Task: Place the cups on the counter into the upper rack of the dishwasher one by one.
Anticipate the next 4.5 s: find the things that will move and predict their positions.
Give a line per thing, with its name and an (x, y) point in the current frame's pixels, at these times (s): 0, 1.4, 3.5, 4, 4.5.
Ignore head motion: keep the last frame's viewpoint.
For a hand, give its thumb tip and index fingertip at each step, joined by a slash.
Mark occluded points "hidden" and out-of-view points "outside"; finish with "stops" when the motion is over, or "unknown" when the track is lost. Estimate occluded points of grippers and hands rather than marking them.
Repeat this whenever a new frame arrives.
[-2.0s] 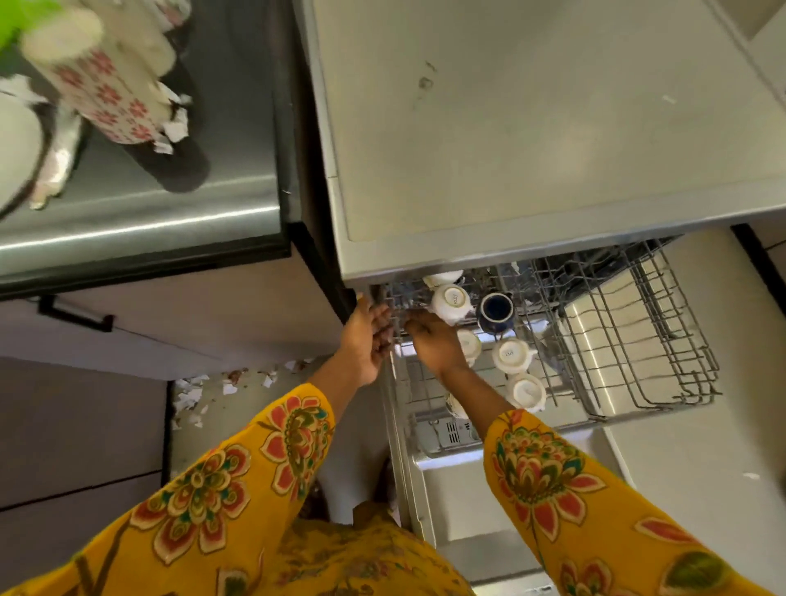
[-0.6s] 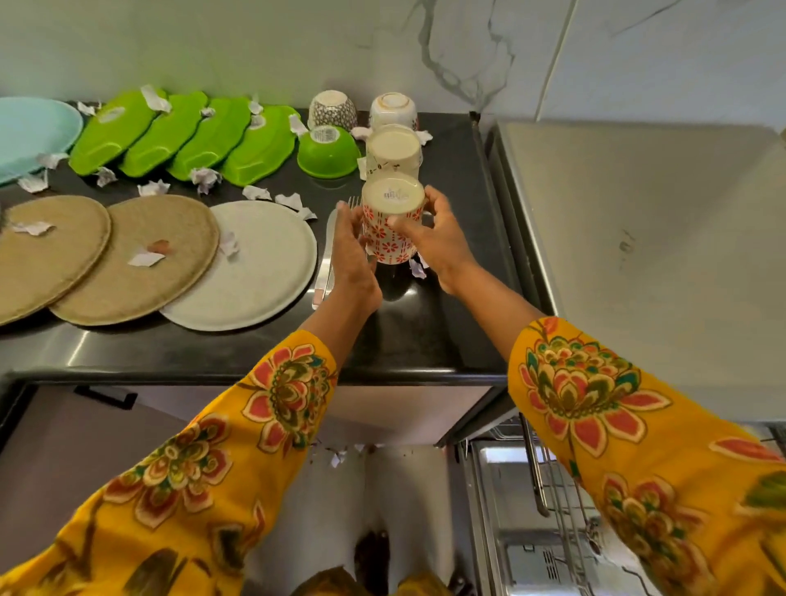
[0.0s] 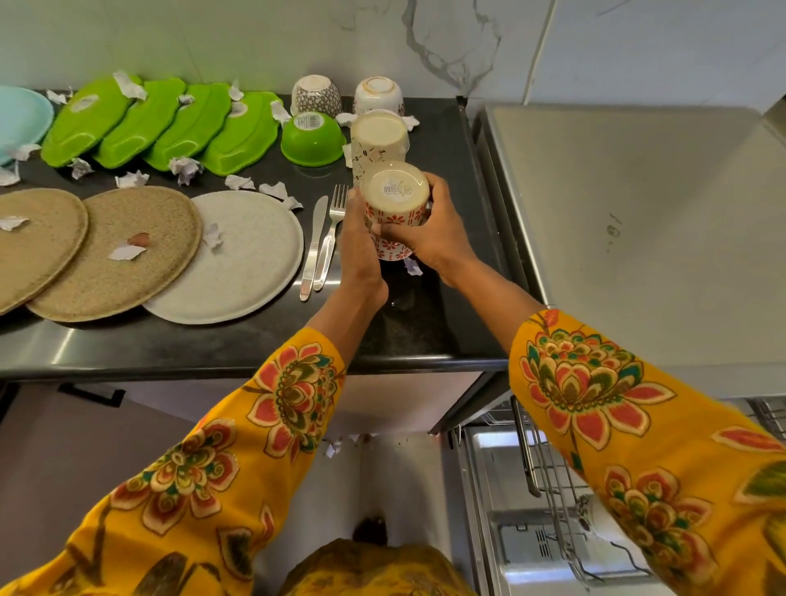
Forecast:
tall mug with red flowers: (394, 209) (772, 503) (622, 382) (620, 379) (637, 389)
left hand: (360, 193)/(384, 188) (767, 501)/(767, 494) unknown
right hand: (372, 230)/(412, 180) (744, 522)/outside (611, 388)/(634, 355) (611, 387)/(634, 354) (664, 386)/(652, 382)

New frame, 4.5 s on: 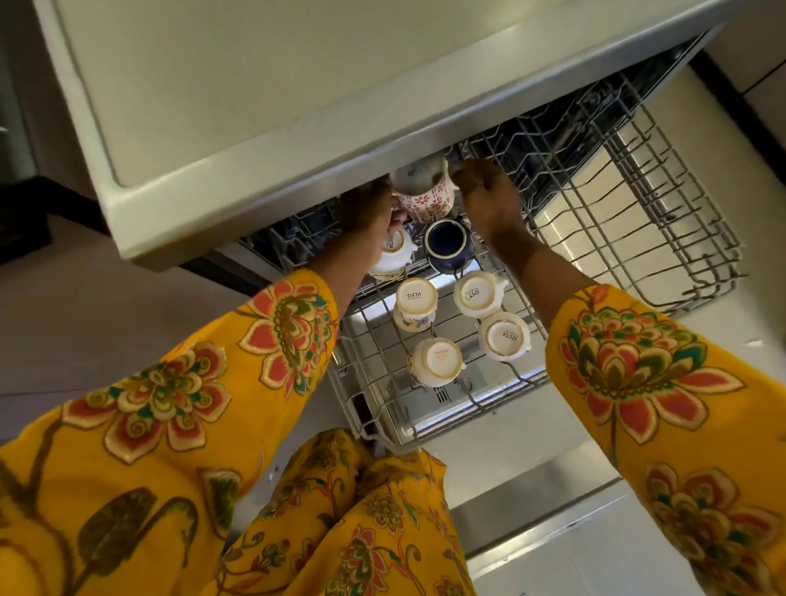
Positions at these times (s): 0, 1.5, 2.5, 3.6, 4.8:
tall mug with dark lattice pattern: outside outside outside outside (521, 295)
left hand: (387, 185)/(399, 191) outside outside outside (476, 261)/(472, 225)
right hand: (455, 167)/(450, 170) outside outside outside (509, 300)/(530, 234)

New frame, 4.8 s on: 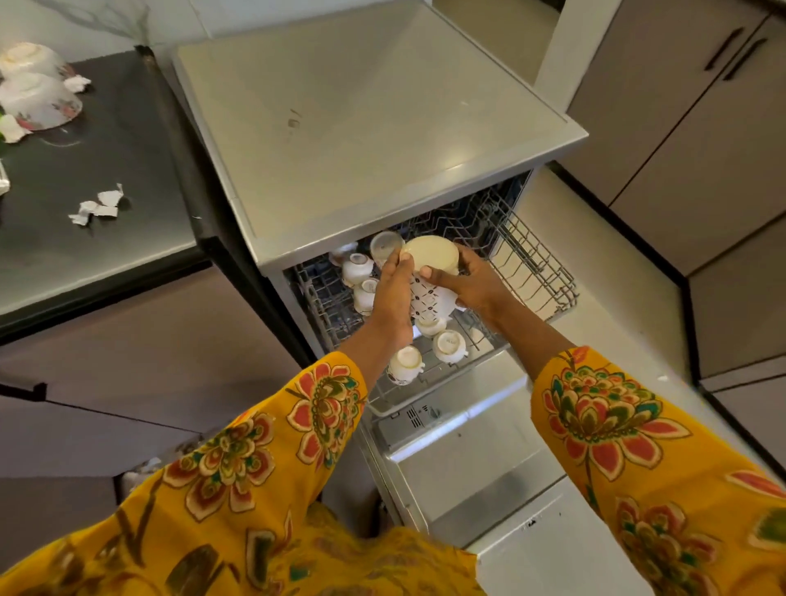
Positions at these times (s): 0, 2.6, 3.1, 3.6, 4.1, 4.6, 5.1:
tall mug with dark lattice pattern: (431, 278) hidden (359, 244) hidden hidden hidden hidden

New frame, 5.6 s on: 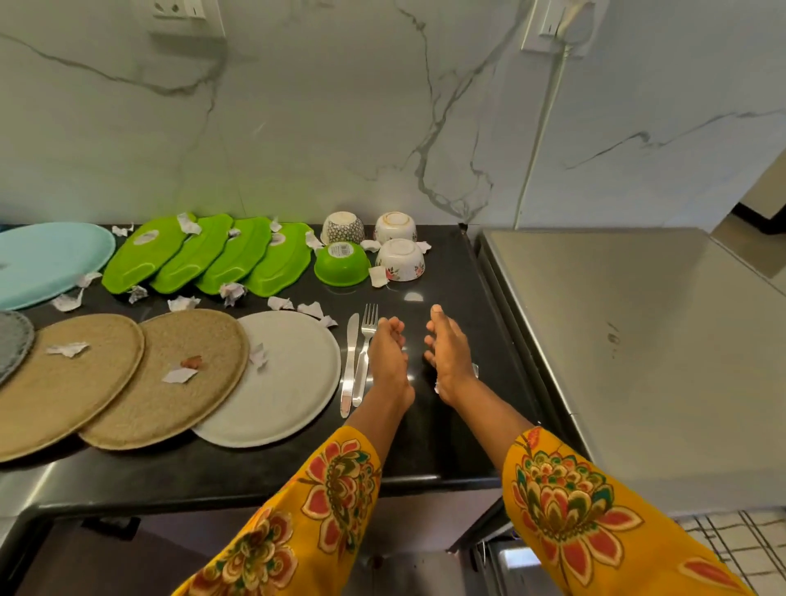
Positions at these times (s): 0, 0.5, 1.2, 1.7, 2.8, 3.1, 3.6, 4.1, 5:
white floral bowl with white base: (400, 259) (400, 259) (401, 256) (415, 271) (590, 448) (695, 522) outside outside outside
left hand: (388, 320)/(408, 318) (388, 269)/(399, 267) (380, 243)/(394, 241) (391, 252)/(409, 256) (587, 439)/(552, 416) (699, 516)/(652, 481) outside outside outside
right hand: (433, 308)/(428, 311) (424, 262)/(430, 266) (409, 239)/(411, 243) (423, 261)/(431, 256) (621, 451)/(633, 432) (739, 536)/(748, 516) outside outside outside

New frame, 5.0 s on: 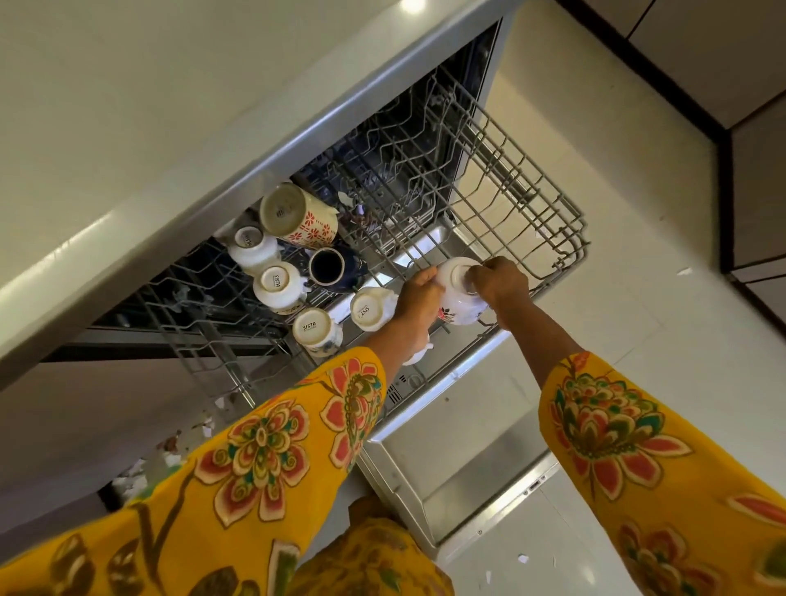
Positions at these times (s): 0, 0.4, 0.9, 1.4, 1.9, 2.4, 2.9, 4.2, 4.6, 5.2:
white floral bowl with white base: (461, 290) (453, 296) (449, 298) stops
left hand: (437, 295)/(440, 270) (437, 300)/(439, 276) (424, 286)/(431, 278) (318, 292)/(328, 284) (17, 428)/(35, 422) outside outside outside outside outside
right hand: (472, 270)/(482, 267) (467, 274)/(473, 271) (473, 266)/(467, 262) (366, 293)/(364, 294) (93, 423)/(89, 448) outside outside outside outside outside

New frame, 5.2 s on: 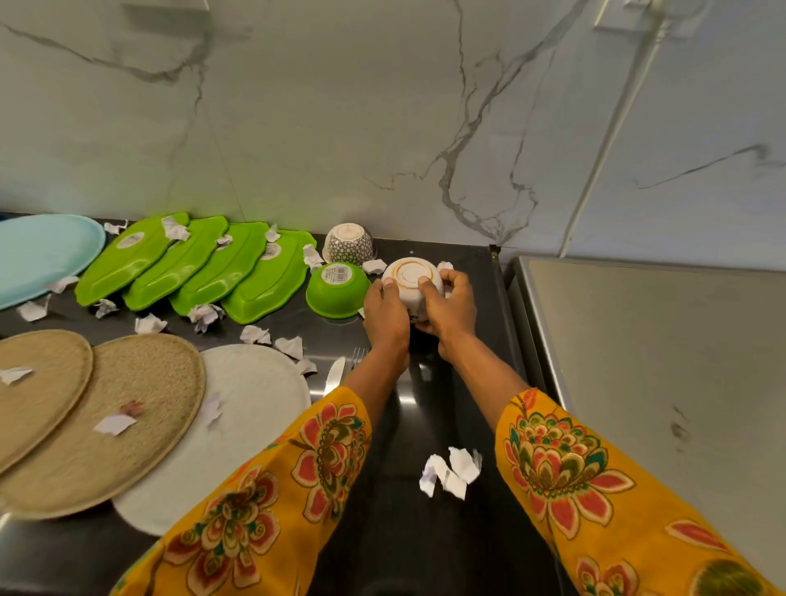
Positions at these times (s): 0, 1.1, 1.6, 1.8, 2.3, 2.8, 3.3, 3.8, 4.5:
white floral bowl with orange-ringed base: (411, 285) outside outside outside outside outside outside outside outside
left hand: (387, 282)/(390, 278) outside outside outside outside outside outside outside outside
right hand: (421, 280)/(435, 273) outside outside outside outside outside outside outside outside

